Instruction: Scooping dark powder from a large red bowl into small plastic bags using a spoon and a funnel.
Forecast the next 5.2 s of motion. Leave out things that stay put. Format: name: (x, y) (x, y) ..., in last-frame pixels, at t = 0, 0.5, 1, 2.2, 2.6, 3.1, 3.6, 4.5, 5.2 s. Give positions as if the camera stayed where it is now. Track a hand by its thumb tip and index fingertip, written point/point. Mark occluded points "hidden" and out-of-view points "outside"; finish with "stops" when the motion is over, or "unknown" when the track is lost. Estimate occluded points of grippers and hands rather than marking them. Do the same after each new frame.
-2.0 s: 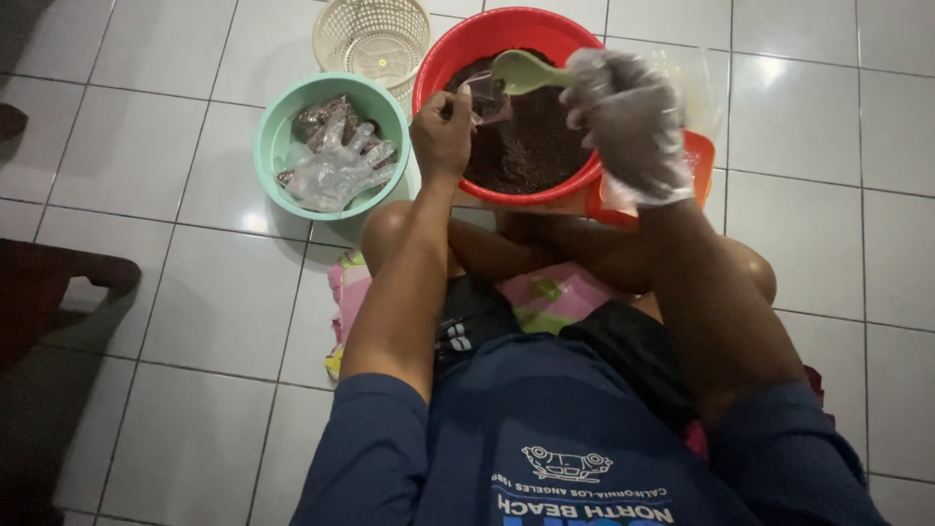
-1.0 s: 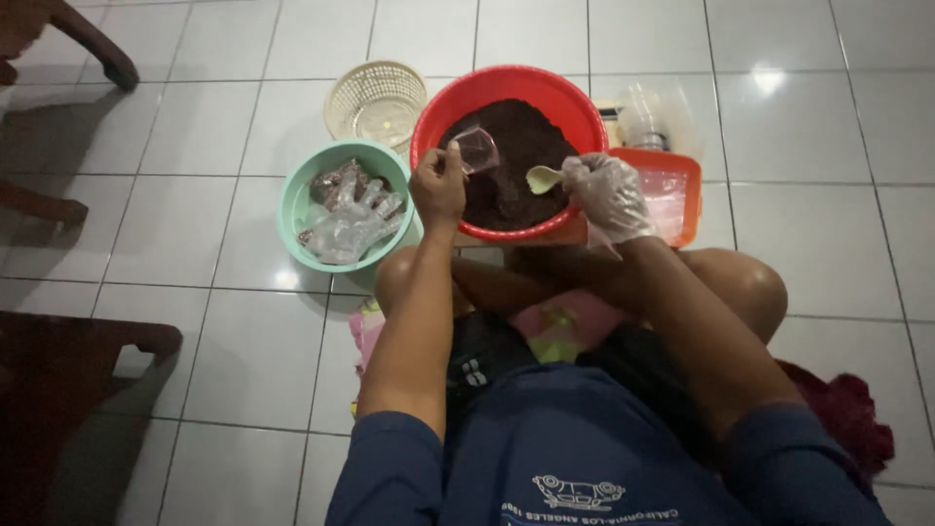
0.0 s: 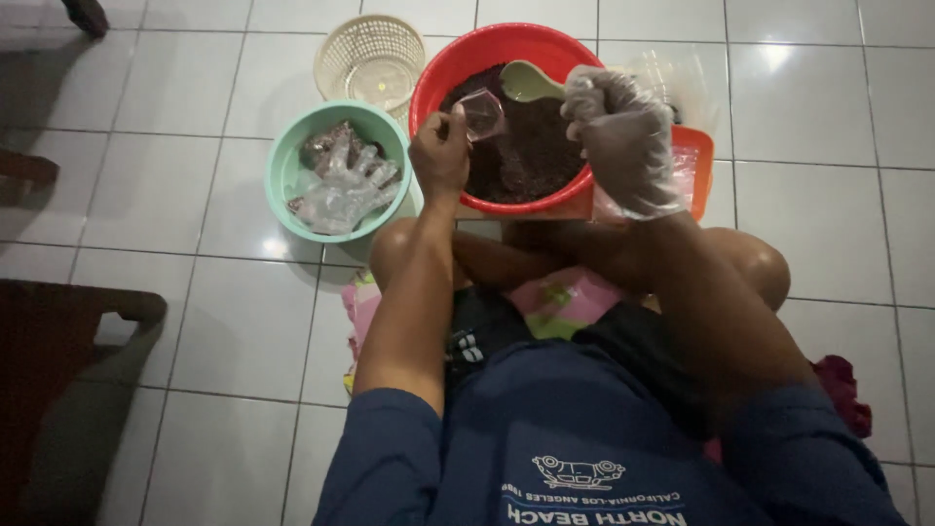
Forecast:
pale green plastic spoon: (546, 86) (578, 117) (555, 114) (533, 88) (568, 125) (558, 130) (515, 97) (556, 145) (552, 99)
right hand: (582, 89)/(564, 94) (603, 106)/(586, 126) (569, 105)/(560, 114) (564, 89)/(549, 98) (588, 117)/(575, 126) (588, 114)/(581, 125) (548, 97)/(538, 109) (579, 134)/(570, 145) (597, 82)/(587, 92)

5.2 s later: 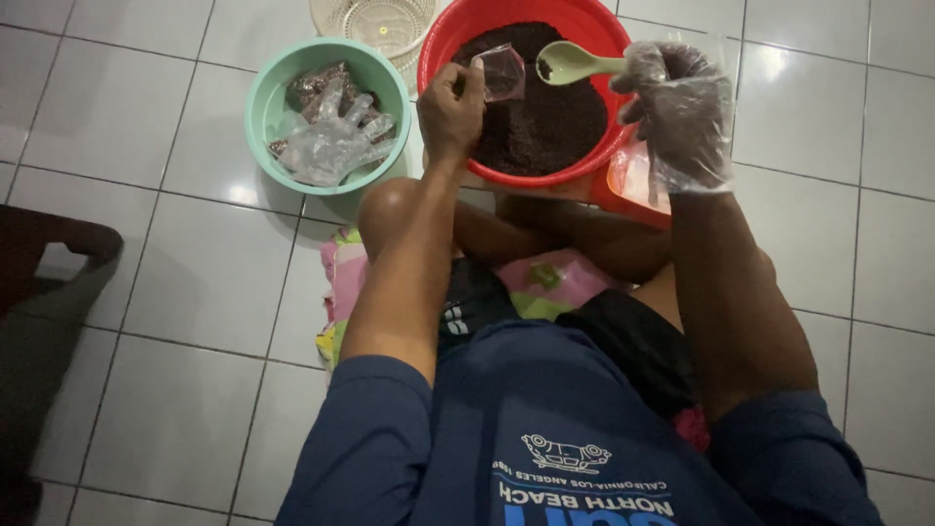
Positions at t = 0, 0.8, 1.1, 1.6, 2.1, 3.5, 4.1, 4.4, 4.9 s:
pale green plastic spoon: (587, 64) (583, 113) (575, 124) (569, 118) (577, 113) (564, 67) (560, 141) (568, 136) (586, 124)
small clear zip bag with dark powder: (501, 75) (502, 75) (501, 76) (501, 76) (502, 78) (499, 79) (500, 99) stops
right hand: (638, 51)/(625, 61) (611, 99)/(596, 105) (595, 119)/(585, 119) (580, 110)/(581, 102) (590, 100)/(584, 98) (576, 76)/(579, 56) (570, 134)/(566, 124) (584, 134)/(578, 126) (611, 116)/(595, 115)

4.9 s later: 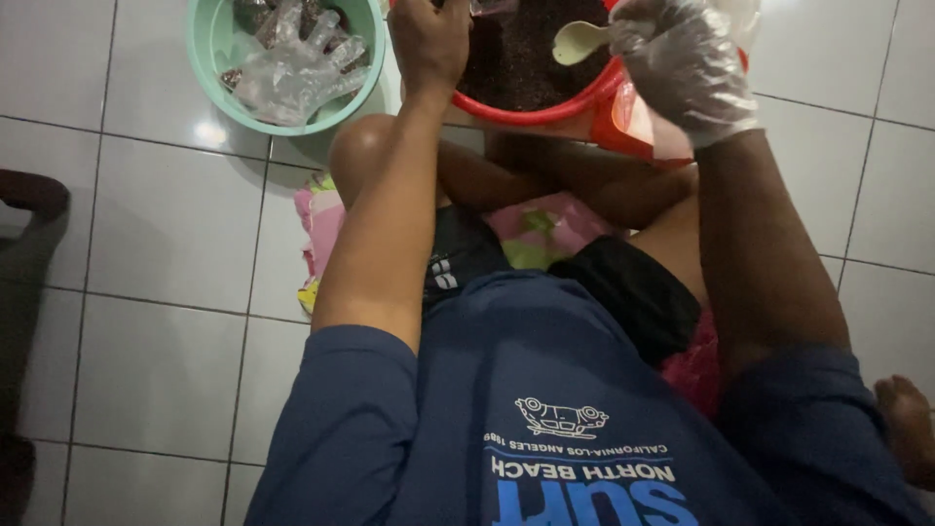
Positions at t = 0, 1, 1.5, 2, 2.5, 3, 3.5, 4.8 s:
pale green plastic spoon: (596, 37) (574, 51) outside outside (580, 25) outside outside (583, 10)
small clear zip bag with dark powder: (492, 4) outside outside outside outside outside outside outside
left hand: outside/(453, 14) outside outside/(459, 2) stops
right hand: (627, 25)/(608, 24) (600, 43)/(596, 35) outside outside (601, 29)/(602, 15) outside outside (610, 1)/outside

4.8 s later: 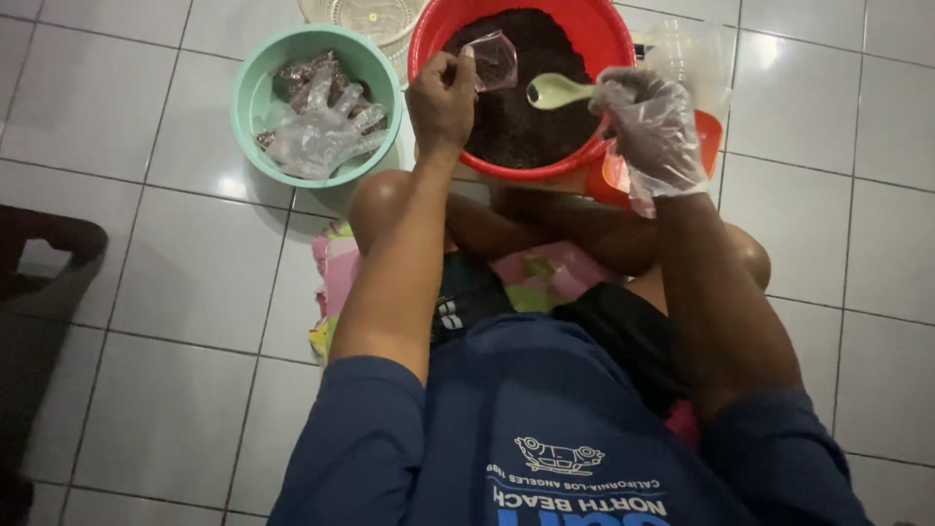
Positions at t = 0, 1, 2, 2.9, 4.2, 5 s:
pale green plastic spoon: (574, 92) (588, 98) (626, 117) stops
small clear zip bag with dark powder: (492, 63) (493, 65) (500, 65) (502, 81) (501, 93) (524, 55)
left hand: (466, 51)/(468, 82) (466, 50)/(465, 85) (483, 39)/(473, 66) (508, 133)/(481, 75) (490, 76)/(487, 68) (497, 44)/(496, 42)
right hand: (597, 85)/(592, 84) (594, 102)/(591, 94) (565, 71)/(559, 72) (528, 57)/(528, 67) (500, 65)/(503, 66) (523, 100)/(522, 31)

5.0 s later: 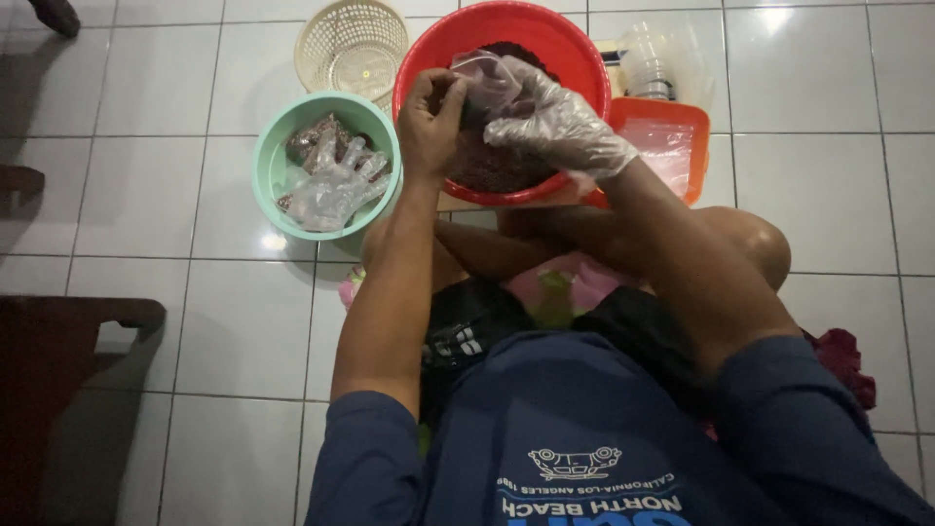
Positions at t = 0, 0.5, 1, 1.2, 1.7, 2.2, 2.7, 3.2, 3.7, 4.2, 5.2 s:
small clear zip bag with dark powder: (485, 91) (493, 82) (488, 81) (489, 86) (490, 88) (494, 90) (511, 93) (514, 100) (515, 104) (513, 103) (512, 90)
left hand: (461, 84)/(460, 82) (500, 105)/(482, 62) (501, 102)/(479, 66) (499, 101)/(478, 67) (505, 102)/(483, 64) (501, 91)/(487, 60) (488, 66)/(486, 60) (501, 62)/(499, 60) (511, 67)/(504, 67) (507, 72)/(505, 60) (511, 59)/(501, 53)
right hand: (487, 132)/(477, 71) (490, 104)/(485, 66) (501, 78)/(493, 61) (512, 60)/(501, 67) (519, 51)/(514, 47) (523, 43)/(519, 48) (533, 46)/(518, 52) (522, 58)/(522, 50) (518, 63)/(512, 66) (514, 60)/(514, 63) (528, 52)/(530, 53)

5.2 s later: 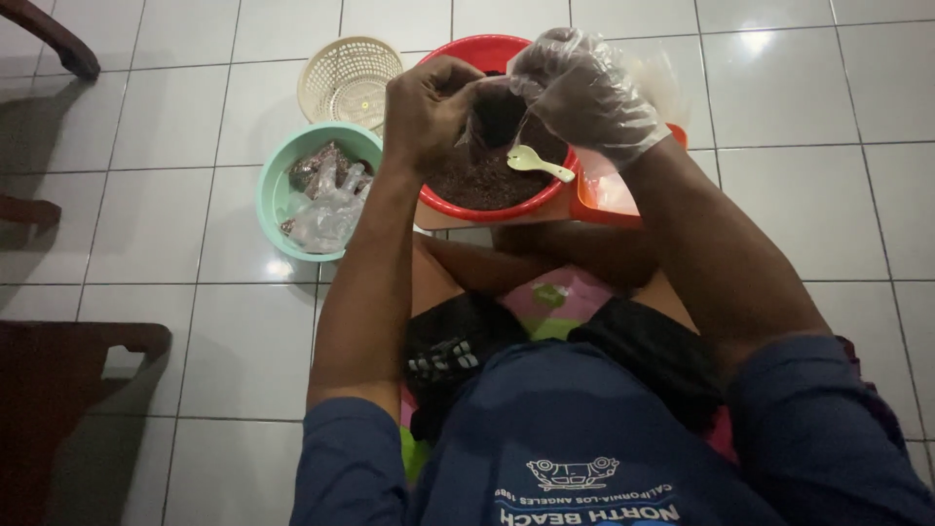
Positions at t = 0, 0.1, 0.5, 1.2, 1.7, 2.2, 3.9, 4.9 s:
small clear zip bag with dark powder: (495, 115) (496, 114) (494, 112) (491, 114) (517, 123) (508, 128) hidden (306, 154)
left hand: (493, 88)/(483, 83) (483, 90)/(480, 84) (478, 91)/(473, 84) (474, 91)/(465, 95) (505, 115)/(498, 100) (511, 109)/(501, 110) unknown
right hand: (508, 81)/(510, 82) (510, 80)/(515, 80) (527, 75)/(524, 68) (535, 72)/(528, 77) (524, 83)/(522, 88) (521, 100)/(520, 94) (531, 96)/(526, 108) (536, 157)/(530, 155)

